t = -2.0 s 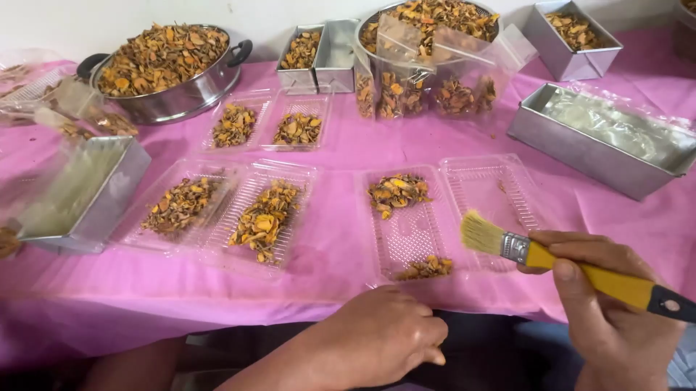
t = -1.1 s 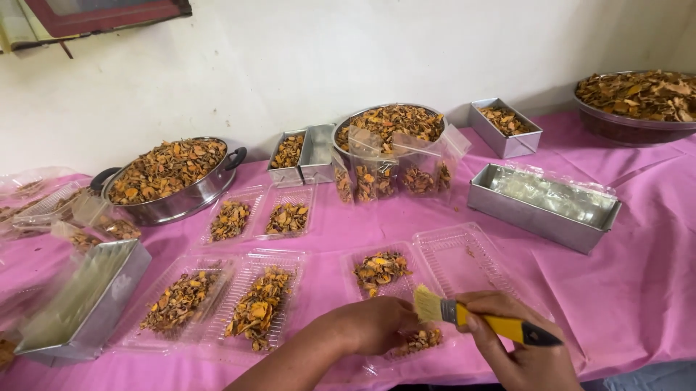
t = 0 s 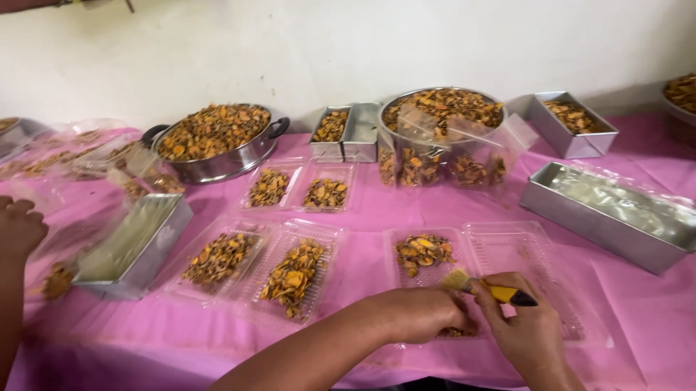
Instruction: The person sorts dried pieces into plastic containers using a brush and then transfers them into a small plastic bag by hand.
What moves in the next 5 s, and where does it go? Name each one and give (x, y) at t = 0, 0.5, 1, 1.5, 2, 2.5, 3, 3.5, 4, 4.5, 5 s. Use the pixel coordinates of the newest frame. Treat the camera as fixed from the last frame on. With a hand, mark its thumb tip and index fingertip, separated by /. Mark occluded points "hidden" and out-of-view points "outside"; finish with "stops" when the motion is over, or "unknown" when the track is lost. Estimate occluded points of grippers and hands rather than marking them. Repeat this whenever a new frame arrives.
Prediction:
yellow-handled paintbrush: (489, 290) (492, 287) (546, 298) (557, 310) (536, 313) (561, 299) (546, 305) (541, 318) (552, 296) (544, 316) (529, 312)
first pinch of dried orange pieces: hidden (456, 321) (442, 287) (447, 289) (438, 291) (447, 285) (447, 282) (440, 272) (442, 283) (436, 273) (435, 263)
left hand: (474, 326)/(465, 344) (441, 314)/(466, 322) (443, 304)/(443, 296) (453, 300)/(451, 294) (445, 308)/(449, 293) (450, 299)/(450, 289) (452, 298)/(452, 286) (446, 277)/(446, 267) (450, 294)/(449, 279) (442, 279)/(444, 267) (439, 271)/(442, 258)
right hand: (479, 289)/(482, 285) (483, 285)/(481, 283) (536, 285)/(528, 281) (553, 299)/(549, 294) (528, 306)/(516, 293) (558, 292)/(541, 283) (542, 300)/(527, 291) (534, 309)/(522, 301) (550, 294)/(535, 284) (536, 304)/(520, 295) (522, 308)/(513, 299)

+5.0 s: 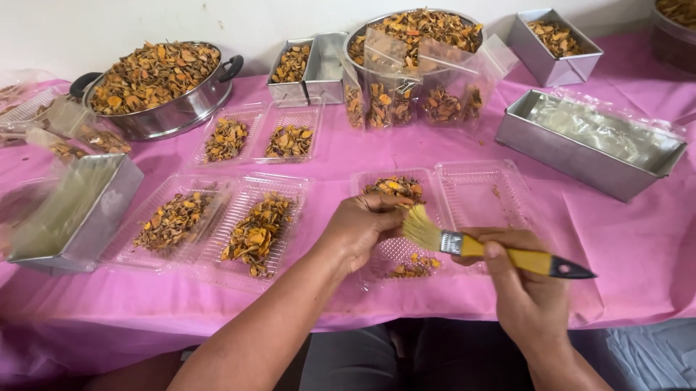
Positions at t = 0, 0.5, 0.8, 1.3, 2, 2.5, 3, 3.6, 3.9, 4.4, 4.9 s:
yellow-handled paintbrush: (495, 252) (581, 249) (576, 248) (566, 247) (441, 249) stops
first pinch of dried orange pieces: (402, 209) (377, 182) hidden hidden hidden hidden hidden hidden hidden hidden hidden
left hand: (406, 216)/(409, 202) (347, 185)/(361, 189) (366, 188)/(375, 193) (391, 195)/(376, 203) (406, 269)/(411, 280) (389, 260)/(398, 263) (386, 274)/(400, 277) (415, 271)/(415, 273) (416, 267)/(416, 272) (419, 273)/(427, 276) (416, 277)/(397, 277)
right hand: (487, 248)/(479, 240) (579, 234)/(573, 231) (575, 236)/(568, 229) (564, 234)/(562, 232) (432, 253)/(430, 243) (430, 254)/(430, 245) (428, 255)/(428, 245) (429, 254)/(429, 243) (431, 254)/(432, 244) (430, 253)/(431, 244) (435, 258)/(434, 241)

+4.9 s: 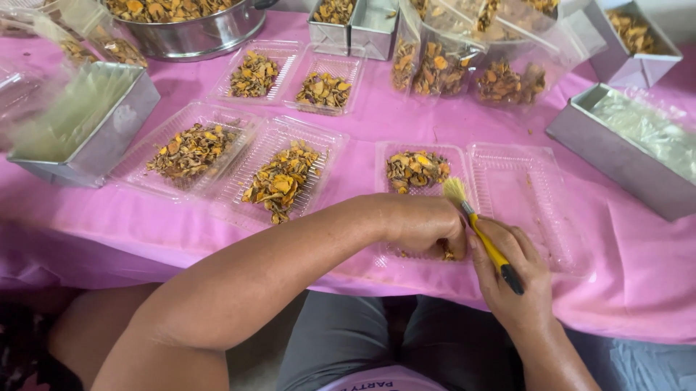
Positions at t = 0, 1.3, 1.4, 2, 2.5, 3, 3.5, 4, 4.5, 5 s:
yellow-handled paintbrush: (482, 234) (543, 269) (566, 277) (564, 270) (607, 273) (609, 272) (569, 259) (512, 239) (513, 241) (565, 255)
clear plastic clamshell container: (472, 206) (472, 206) (472, 206) (472, 206) (472, 206) (472, 206) (472, 206) (482, 204) stops
second pinch of dried orange pieces: (448, 253) (443, 218) (444, 221) (448, 201) (434, 156) hidden hidden hidden hidden hidden
third pinch of dried orange pieces: hidden hidden hidden hidden hidden hidden hidden hidden (452, 257) (455, 183)
left hand: (447, 256)/(430, 252) (444, 223)/(452, 209) (445, 224)/(449, 212) (444, 203)/(448, 192) (441, 147)/(448, 155) (416, 153)/(422, 166) (428, 245)/(423, 247) (476, 250)/(478, 258) (445, 265)/(456, 272) (455, 188)/(456, 178)
right hand: (473, 240)/(476, 222) (533, 265)/(525, 249) (556, 267)/(543, 254) (557, 261)/(543, 250) (599, 262)/(584, 249) (598, 261)/(587, 252) (558, 255)/(561, 240) (502, 242)/(508, 224) (501, 241)/(507, 226) (564, 257)/(563, 238)

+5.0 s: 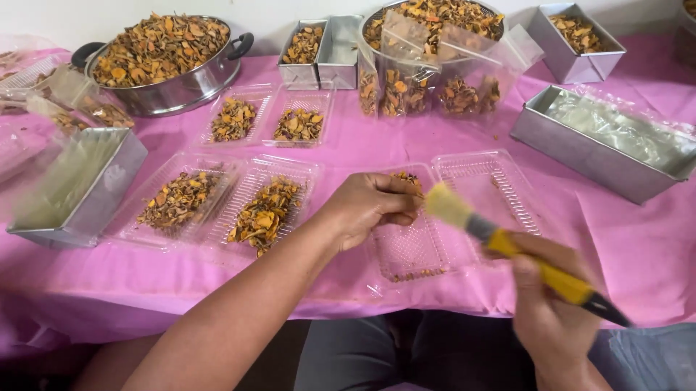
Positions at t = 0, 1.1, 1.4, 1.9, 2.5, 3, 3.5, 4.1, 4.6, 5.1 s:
yellow-handled paintbrush: (522, 256) (575, 271) (569, 267) (518, 260) (486, 203) (512, 187) (561, 210) (508, 201) (528, 205) (536, 196)
clear plastic clamshell container: (450, 217) (450, 217) (450, 217) (446, 211) (425, 240) (440, 235) (426, 232) (433, 231) stops
third pinch of dried orange pieces: (419, 199) (403, 176) hidden hidden hidden hidden hidden hidden hidden hidden
left hand: (418, 204)/(420, 194) (398, 176)/(401, 189) (379, 166)/(381, 167) (339, 193)/(354, 207) (411, 337)/(407, 341) (442, 336)/(443, 343) (471, 327)/(465, 331) (485, 317)/(477, 323) (491, 318)/(482, 320) (493, 318)/(489, 321)
right hand: (519, 258)/(519, 239) (558, 259)/(554, 247) (556, 259)/(547, 245) (507, 264)/(501, 244) (484, 218)/(465, 203) (518, 203)/(493, 193) (542, 225)/(522, 205) (501, 212)/(483, 200) (515, 211)/(510, 211) (526, 203)/(515, 198)

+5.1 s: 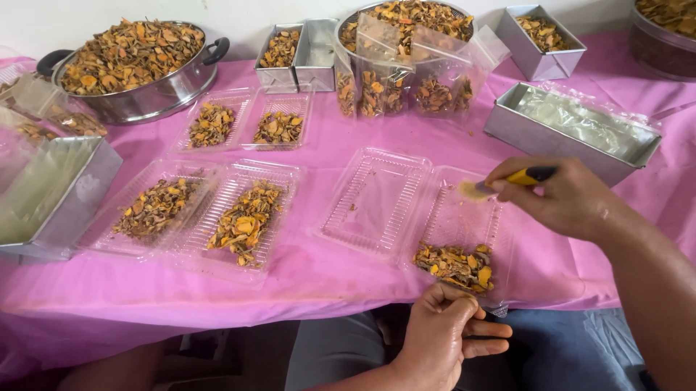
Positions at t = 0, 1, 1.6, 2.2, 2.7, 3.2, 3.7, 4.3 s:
yellow-handled paintbrush: (508, 181) (486, 200) (469, 192) (455, 193) (475, 183) (475, 198) (459, 182) (468, 208)
clear plastic clamshell container: (418, 219) (416, 220) (423, 216) (406, 221) (395, 220) stops
left hand: (474, 300)/(471, 302) (480, 298)/(479, 307) (509, 337)/(500, 324) (398, 282)/(419, 272) (410, 280)/(432, 263) (412, 277)/(431, 261) stops
right hand: (499, 188)/(489, 184) (475, 214)/(457, 208) (462, 204)/(449, 199) (447, 202)/(432, 197) (465, 191)/(457, 198) (465, 207)/(454, 209) (450, 193)/(442, 192) (459, 215)/(443, 213)

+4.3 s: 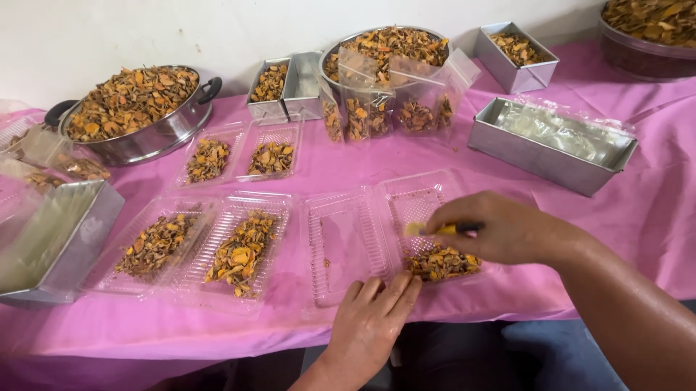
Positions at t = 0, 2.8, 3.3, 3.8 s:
yellow-handled paintbrush: (444, 228) (338, 274) stops

